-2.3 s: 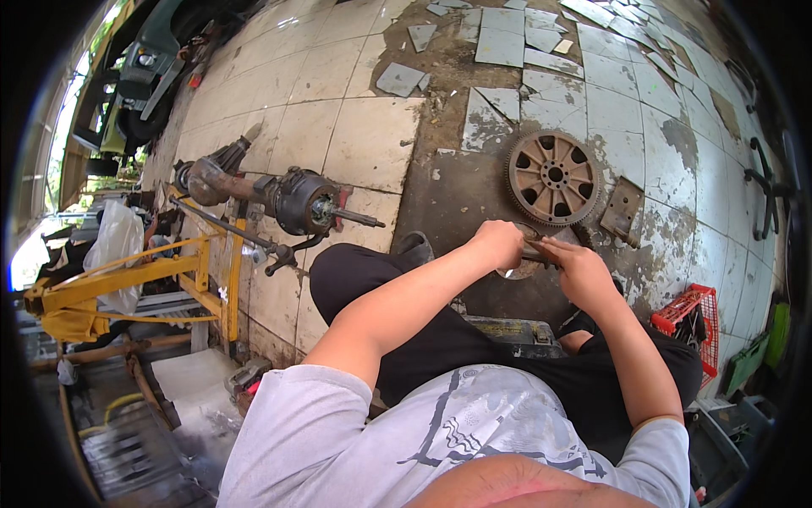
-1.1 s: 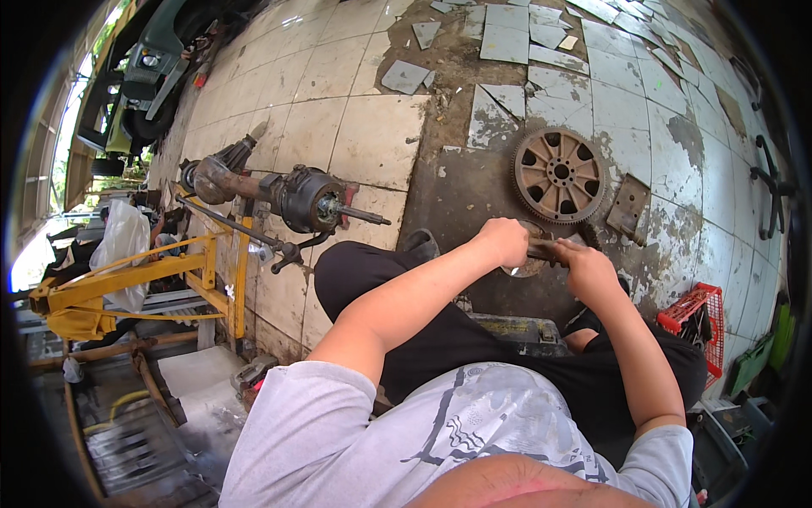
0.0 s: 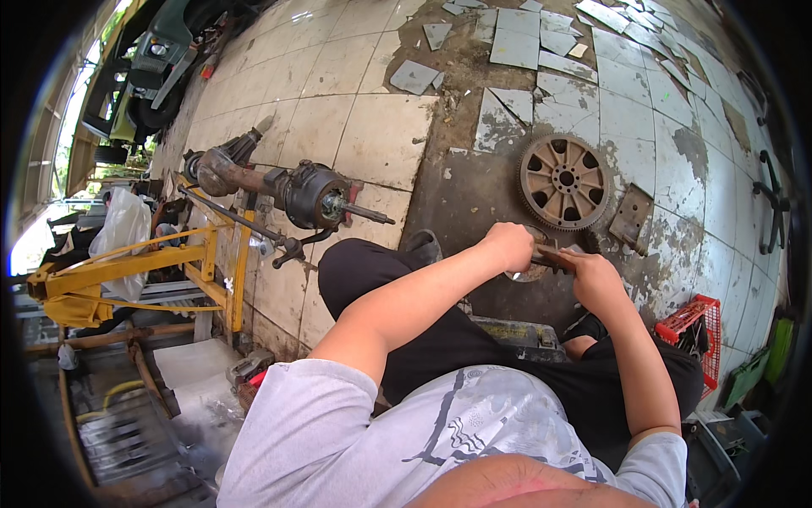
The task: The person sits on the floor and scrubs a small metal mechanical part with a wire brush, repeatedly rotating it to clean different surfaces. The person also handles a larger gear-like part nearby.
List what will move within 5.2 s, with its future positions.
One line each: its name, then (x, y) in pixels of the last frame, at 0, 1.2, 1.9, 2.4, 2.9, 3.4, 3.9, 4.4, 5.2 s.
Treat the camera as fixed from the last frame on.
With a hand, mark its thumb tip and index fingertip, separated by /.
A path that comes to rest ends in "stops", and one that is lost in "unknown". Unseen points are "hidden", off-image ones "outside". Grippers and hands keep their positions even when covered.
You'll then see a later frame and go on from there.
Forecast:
short metal shaft: (540, 258) (541, 245) (519, 252) (530, 261) (528, 260) (529, 253) stops
folded brown sandpaper: (556, 254) (570, 240) (542, 246) (562, 231) (567, 233) (547, 249) (543, 246) hidden hidden
left hand: (520, 262)/(517, 254) (515, 244)/(515, 241) (495, 247)/(499, 244) (506, 254)/(514, 250) (506, 251)/(518, 244) (506, 245)/(513, 240) (505, 245)/(514, 236) (510, 240)/(513, 236) (505, 244)/(506, 241)
right hand: (582, 275)/(564, 253) (595, 264)/(574, 237) (566, 268)/(541, 243) (588, 257)/(568, 231) (591, 258)/(572, 229) (575, 271)/(554, 245) (558, 277)/(544, 241) stops

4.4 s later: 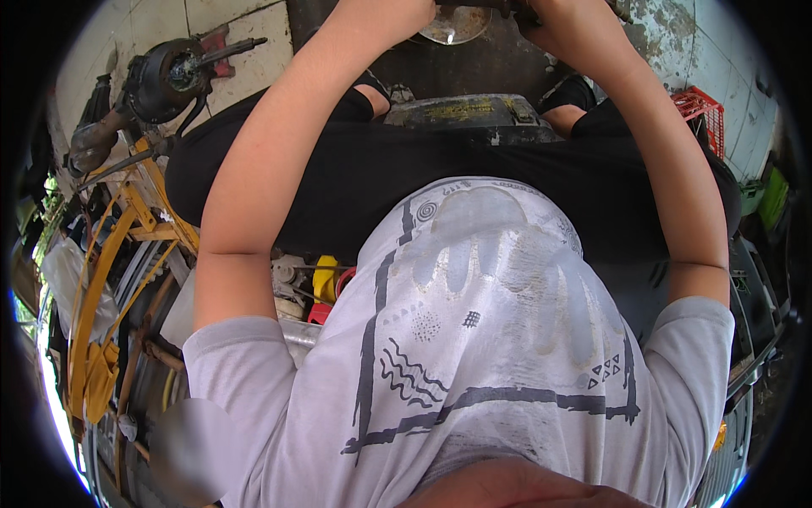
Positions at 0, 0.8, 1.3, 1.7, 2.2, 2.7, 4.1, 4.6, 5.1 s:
short metal shaft: (464, 3) (460, 0) (461, 4) (466, 4) (452, 7) (452, 15) (475, 19) (464, 18) (455, 18)
left hand: outside outside (421, 7)/outside (416, 9)/outside (416, 10)/(428, 3) (421, 21)/(425, 14) (433, 27)/(431, 24) (426, 26)/(427, 20) (419, 24)/(422, 14)
right hand: (530, 22)/outside (526, 21)/outside (502, 11)/outside (524, 6)/outside (514, 15)/outside (508, 26)/outside (502, 14)/(499, 9) (501, 14)/(501, 9) (499, 4)/(492, 0)

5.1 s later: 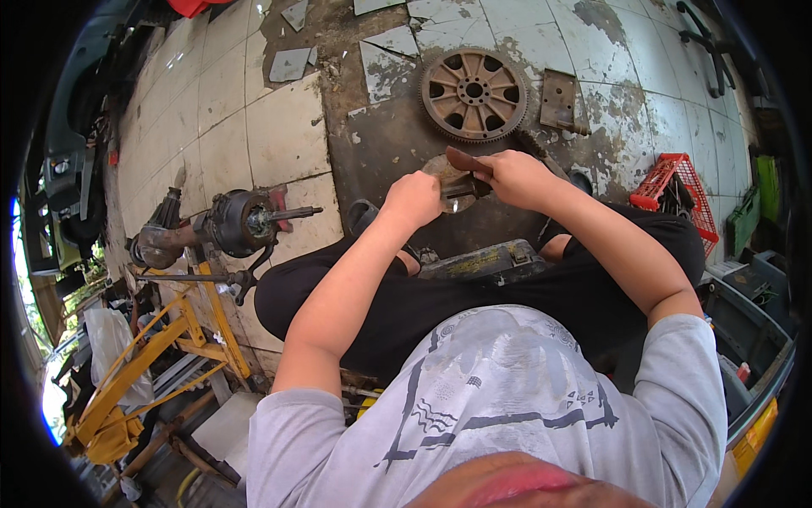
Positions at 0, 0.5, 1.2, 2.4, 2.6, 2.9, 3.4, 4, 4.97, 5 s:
folded brown sandpaper: (467, 161) (476, 162) (460, 172) (472, 171) (474, 175) (472, 172) (471, 180) (473, 173) (466, 181) (484, 173)
right hand: (478, 176)/(474, 173) (482, 179)/(483, 177) (479, 183)/(473, 178) (494, 191)/(467, 172) (489, 197)/(463, 181) (495, 192)/(466, 178) (496, 193)/(469, 181) (494, 189)/(475, 177) stops

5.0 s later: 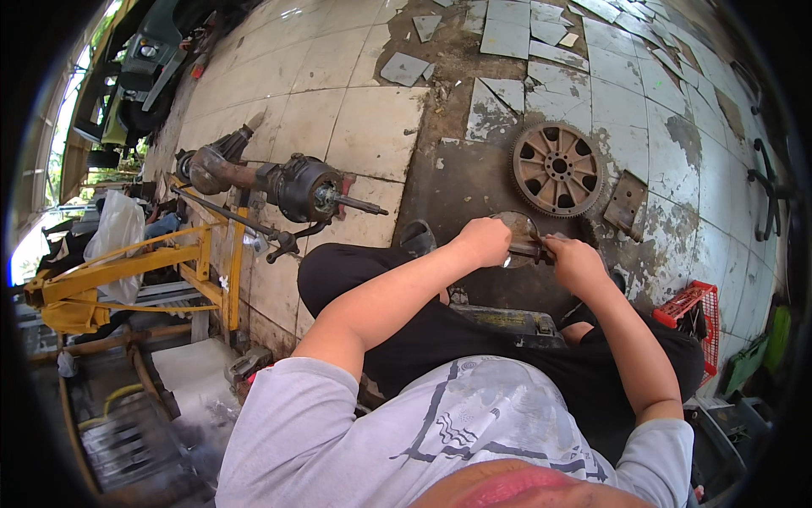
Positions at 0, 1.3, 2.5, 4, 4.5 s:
folded brown sandpaper: (548, 243) (541, 238) (545, 236) (531, 235) (543, 228)

